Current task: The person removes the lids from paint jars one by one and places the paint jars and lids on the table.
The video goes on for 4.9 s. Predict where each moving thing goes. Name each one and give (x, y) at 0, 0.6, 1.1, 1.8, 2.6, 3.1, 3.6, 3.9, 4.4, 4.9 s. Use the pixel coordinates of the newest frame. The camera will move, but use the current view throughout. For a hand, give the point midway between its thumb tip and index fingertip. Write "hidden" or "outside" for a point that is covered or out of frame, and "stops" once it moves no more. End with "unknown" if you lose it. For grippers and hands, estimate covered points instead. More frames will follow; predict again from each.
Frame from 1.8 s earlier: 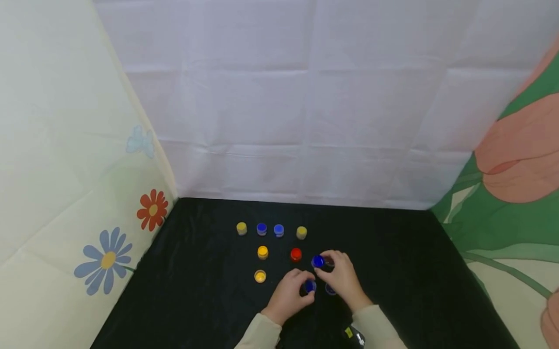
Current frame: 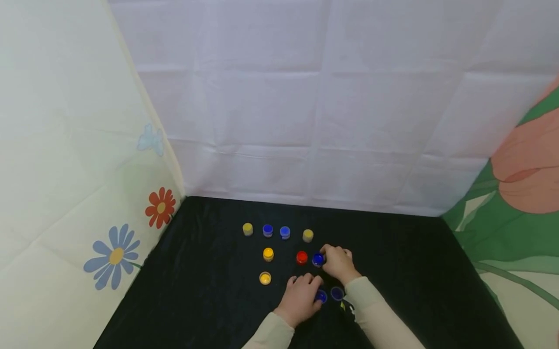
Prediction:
olive yellow paint jar: (307, 237) (308, 237) (307, 237) (303, 234) (288, 288) (283, 300) stops
olive yellow jar lid: (307, 234) (308, 234) (307, 234) (303, 231) (288, 286) (283, 298) stops
left hand: (333, 293) (319, 238) (315, 236) (311, 235) (297, 290) (294, 300) stops
right hand: (334, 259) (332, 240) (324, 239) (318, 237) (300, 292) (296, 303) (295, 304) (295, 304) stops

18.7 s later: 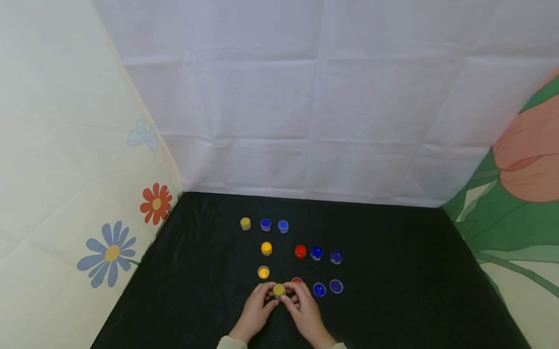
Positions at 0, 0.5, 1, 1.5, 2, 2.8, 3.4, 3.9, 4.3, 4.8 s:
olive yellow paint jar: (279, 292) (279, 292) (279, 291) (279, 292) (280, 293) (274, 268) (282, 246) stops
olive yellow jar lid: (279, 289) (279, 289) (279, 290) (280, 288) (290, 290) (288, 286) (278, 285) stops
left hand: (291, 295) (291, 295) (291, 295) (291, 295) (294, 296) (288, 271) (294, 247) (297, 249) stops

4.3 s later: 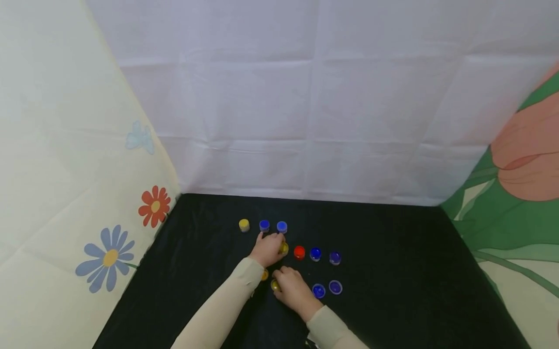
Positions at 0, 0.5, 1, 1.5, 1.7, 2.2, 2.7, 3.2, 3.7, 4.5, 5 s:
light blue paint jar with lid: (282, 227) (282, 227) (282, 227) (283, 227) (283, 227) (284, 222) (285, 217) (303, 241) (316, 297) stops
left hand: (295, 250) (293, 252) (292, 240) (291, 229) (292, 230) (292, 223) (296, 217) (313, 242) (326, 300) stops
right hand: (286, 288) (286, 289) (299, 244) (299, 228) (299, 228) (299, 223) (300, 217) (320, 244) (331, 301) stops

